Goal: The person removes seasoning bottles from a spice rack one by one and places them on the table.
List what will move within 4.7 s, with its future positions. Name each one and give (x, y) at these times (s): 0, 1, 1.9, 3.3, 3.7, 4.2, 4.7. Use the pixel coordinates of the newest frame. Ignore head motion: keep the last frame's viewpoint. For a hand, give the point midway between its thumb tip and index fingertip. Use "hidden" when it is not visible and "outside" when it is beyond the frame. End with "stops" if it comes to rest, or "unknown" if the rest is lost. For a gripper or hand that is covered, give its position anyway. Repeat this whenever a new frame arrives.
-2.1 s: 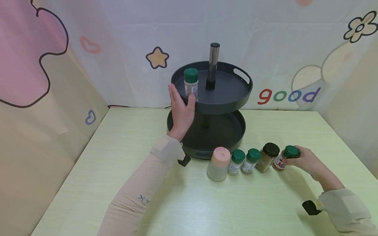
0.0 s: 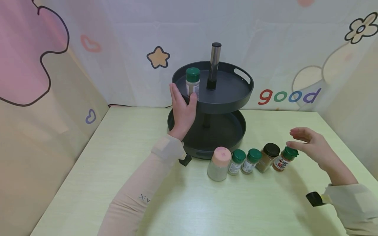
left hand: (185, 89) (177, 83) (180, 86) (180, 88) (182, 89) stops
right hand: (284, 136) (275, 127) (267, 119) (247, 102) (239, 97) (230, 91) (216, 87)

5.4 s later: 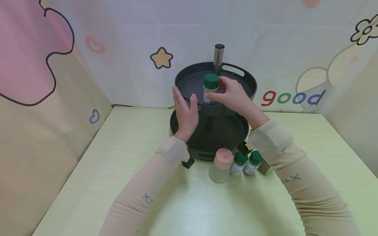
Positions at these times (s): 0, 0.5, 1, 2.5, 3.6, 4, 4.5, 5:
tall green-capped white seasoning bottle: (211, 88) (212, 88) (212, 88) (220, 85) (234, 78) (241, 78) (252, 80) (261, 88)
right hand: (208, 91) (207, 94) (207, 94) (216, 83) (227, 75) (234, 74) (244, 76) (252, 84)

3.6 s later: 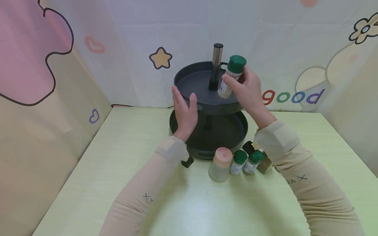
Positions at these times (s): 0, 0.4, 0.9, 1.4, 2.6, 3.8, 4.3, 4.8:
tall green-capped white seasoning bottle: (232, 77) (239, 76) (249, 79) (259, 87) (274, 103) (293, 117) (300, 123) (309, 127)
right hand: (226, 75) (233, 73) (242, 75) (251, 83) (265, 101) (283, 114) (290, 119) (297, 123)

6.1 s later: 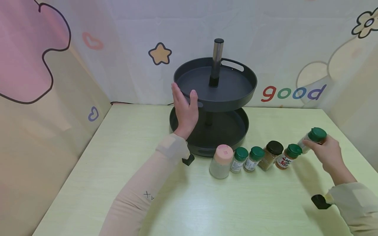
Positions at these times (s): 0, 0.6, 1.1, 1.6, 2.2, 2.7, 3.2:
tall green-capped white seasoning bottle: (311, 140) (309, 147) (307, 151) (305, 154) stops
right hand: (298, 137) (297, 145) (295, 149) stops

